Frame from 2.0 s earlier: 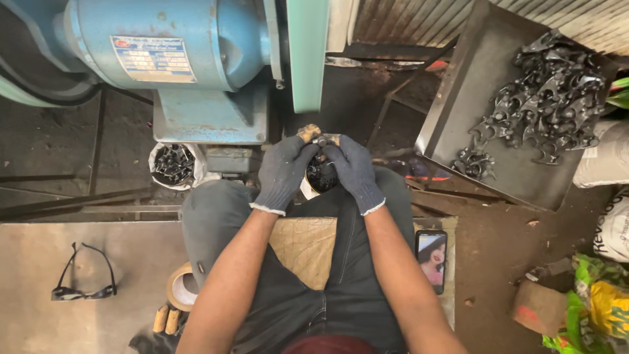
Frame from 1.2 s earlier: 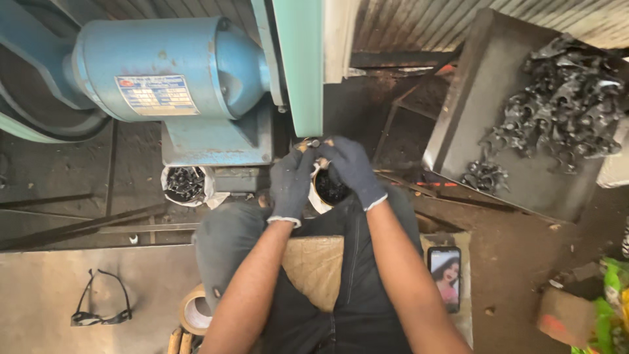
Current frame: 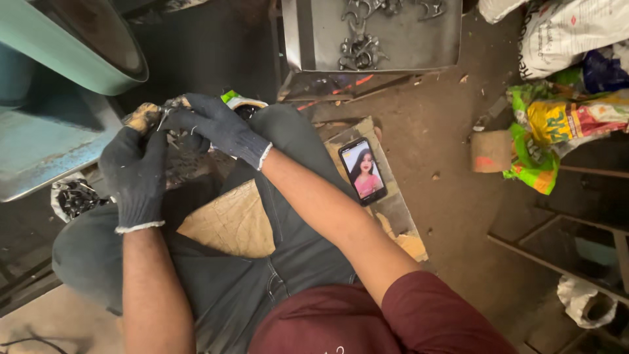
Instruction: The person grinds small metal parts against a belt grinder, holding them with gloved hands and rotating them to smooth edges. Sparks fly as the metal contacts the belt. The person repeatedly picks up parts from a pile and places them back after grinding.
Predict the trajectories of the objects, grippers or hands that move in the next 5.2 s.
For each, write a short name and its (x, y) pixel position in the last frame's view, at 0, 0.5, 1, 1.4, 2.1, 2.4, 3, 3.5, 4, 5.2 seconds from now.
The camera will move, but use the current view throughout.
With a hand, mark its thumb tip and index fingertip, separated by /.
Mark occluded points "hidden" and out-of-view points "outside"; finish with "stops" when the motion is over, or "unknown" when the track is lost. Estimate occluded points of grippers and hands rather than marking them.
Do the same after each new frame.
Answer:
small forked metal part: (165, 116) (168, 100) (154, 84) (160, 78) (177, 127) (182, 133) (160, 86) (170, 94) (174, 100) (168, 66)
left hand: (156, 134)/(147, 116) (147, 109)/(158, 125) (151, 94)/(158, 103) (166, 89)/(169, 100) (164, 124)/(169, 134) (177, 132)/(190, 139) (165, 103)/(164, 98) (156, 103)/(164, 99) (153, 98)/(170, 105) (180, 95)/(183, 78)
right hand: (178, 120)/(168, 116) (177, 102)/(177, 105) (165, 86)/(168, 92) (175, 73)/(174, 79) (178, 137)/(175, 108) (180, 154)/(162, 124) (159, 99)/(149, 98) (168, 111)/(157, 93) (182, 121)/(158, 94) (169, 60)/(160, 45)

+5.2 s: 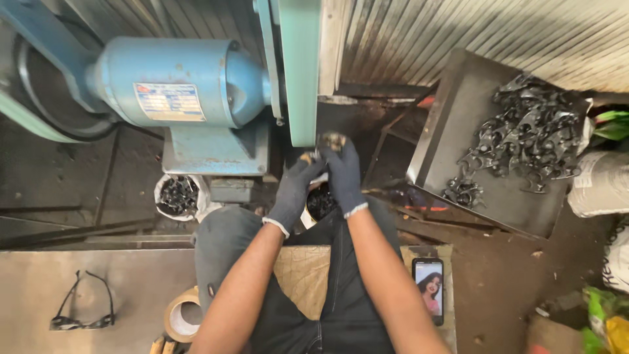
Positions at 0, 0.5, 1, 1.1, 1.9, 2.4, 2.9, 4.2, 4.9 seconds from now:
small forked metal part: (320, 152) (389, 157) hidden hidden hidden hidden hidden hidden hidden
small forked metal part: hidden hidden (394, 172) (344, 193) (307, 179) (309, 163) (316, 168) (302, 159) (310, 166)
left hand: (317, 173)/(323, 163) (313, 182)/(308, 186) (350, 200)/(351, 168) (342, 202)/(346, 177) (302, 185)/(293, 188) (303, 169)/(299, 175) (312, 171)/(304, 177) (297, 162)/(299, 170) (307, 175)/(303, 165)
right hand: (324, 149)/(324, 139) (384, 164)/(390, 153) (400, 174)/(395, 164) (353, 186)/(349, 181) (313, 178)/(313, 172) (316, 167)/(314, 164) (323, 171)/(320, 166) (312, 167)/(310, 167) (317, 176)/(323, 177)

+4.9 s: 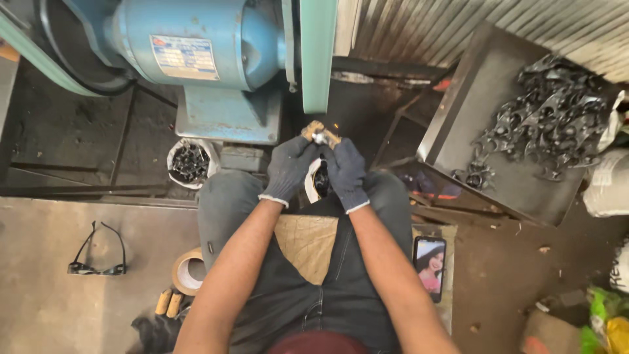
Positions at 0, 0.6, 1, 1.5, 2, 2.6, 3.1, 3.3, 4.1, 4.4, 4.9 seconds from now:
small forked metal part: (320, 138) (325, 141) (312, 136) (324, 131) (340, 126) (328, 158) (316, 133) (320, 128) (322, 136) (324, 147) (329, 138)
left hand: (317, 146)/(314, 136) (314, 151)/(310, 146) (307, 139)/(304, 147) (321, 136)/(315, 143) (336, 130)/(332, 137) (320, 156)/(327, 163) (318, 143)/(316, 138) (318, 137)/(320, 132) (317, 131)/(316, 135) (318, 142)/(321, 148) (318, 138)/(322, 133)
right hand: (327, 149)/(333, 150) (331, 144)/(325, 139) (319, 141)/(318, 141) (333, 133)/(330, 136) (349, 125)/(344, 128) (324, 173)/(319, 146) (313, 136)/(310, 136) (317, 137)/(311, 127) (318, 150)/(316, 128) (316, 156)/(312, 139) (322, 149)/(320, 130)

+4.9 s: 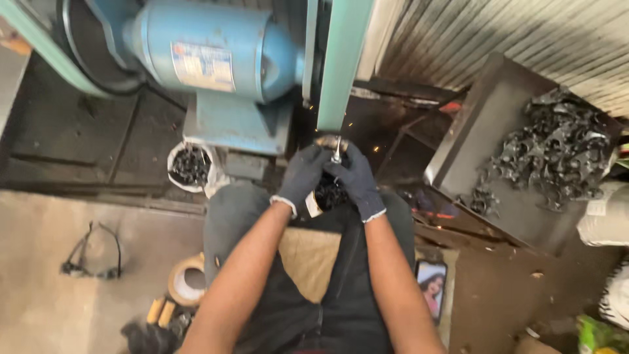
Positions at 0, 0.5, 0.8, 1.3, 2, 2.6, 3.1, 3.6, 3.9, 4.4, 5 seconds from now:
small forked metal part: (337, 153) (344, 155) (347, 136) hidden hidden hidden hidden hidden hidden hidden hidden
small forked metal part: hidden hidden hidden hidden (333, 188) (338, 184) (315, 143) (362, 149) (328, 147) (356, 152) (326, 141)
left hand: (327, 153)/(330, 147) (331, 157)/(330, 163) (341, 160)/(351, 148) (356, 232)/(361, 213) (348, 198)/(348, 191) (333, 194)/(331, 171) (307, 150)/(300, 157) (351, 151)/(351, 146) (321, 153)/(317, 150) (347, 158)/(338, 162) (324, 144)/(326, 143)
right hand: (329, 164)/(329, 145) (344, 152)/(350, 141) (353, 120)/(352, 115) (487, 181)/(521, 183) (324, 201)/(340, 182) (339, 191)/(341, 179) (323, 148)/(321, 152) (364, 157)/(364, 149) (336, 153)/(332, 149) (359, 158)/(361, 147) (335, 148)/(332, 147)

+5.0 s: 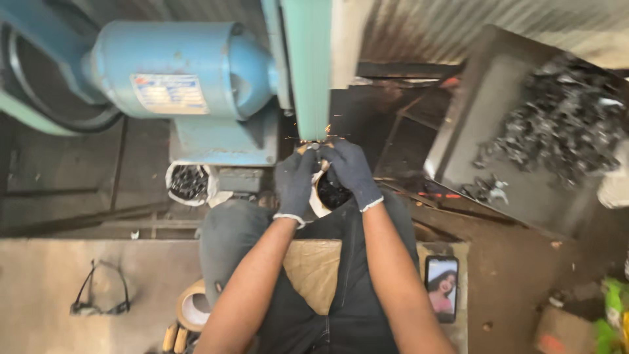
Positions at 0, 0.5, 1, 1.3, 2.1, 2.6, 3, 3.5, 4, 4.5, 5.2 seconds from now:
small forked metal part: (316, 146) (330, 146) (326, 159) (312, 159) (314, 146) (328, 146) (343, 150) (332, 185) (320, 145) (324, 161) (325, 167)
left hand: (313, 150)/(316, 148) (326, 155)/(326, 149) (320, 172)/(314, 163) (306, 155)/(303, 162) (309, 153)/(305, 157) (324, 152)/(323, 159) (330, 156)/(327, 149) (325, 184)/(327, 184) (313, 148)/(317, 151) (315, 161)/(314, 163) (317, 164)/(319, 162)
right hand: (326, 151)/(323, 149) (336, 150)/(335, 154) (332, 163)/(326, 160) (324, 163)/(319, 162) (321, 149)/(319, 150) (338, 142)/(336, 147) (341, 157)/(347, 144) (329, 200)/(325, 168) (316, 151)/(311, 148) (320, 170)/(318, 149) (319, 178)/(314, 158)

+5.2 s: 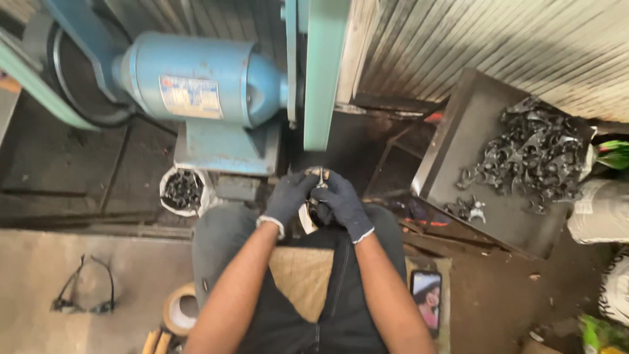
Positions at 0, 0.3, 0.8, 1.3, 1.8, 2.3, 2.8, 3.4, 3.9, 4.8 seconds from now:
small forked metal part: (321, 181) (316, 162) (329, 171) (331, 156) hidden hidden hidden hidden hidden hidden
shiny forked metal part: (477, 211) (477, 211) (477, 211) (477, 211) (482, 211) (390, 184) (348, 211) (305, 160) (346, 173) (328, 177)
left hand: (314, 176)/(316, 175) (315, 164)/(317, 168) (327, 181)/(320, 188) (326, 170)/(332, 165) (341, 219)/(334, 212) (339, 203)/(346, 198) (332, 208)/(335, 186) (294, 167)/(294, 174) (336, 177)/(336, 170) (323, 179)/(311, 183)
right hand: (316, 190)/(312, 172) (311, 166)/(308, 160) (333, 174)/(336, 159) (335, 138)/(336, 136) (473, 203)/(503, 203) (374, 197)/(386, 187) (335, 205)/(337, 194) (307, 169)/(304, 173) (350, 183)/(350, 174) (328, 183)/(327, 175)

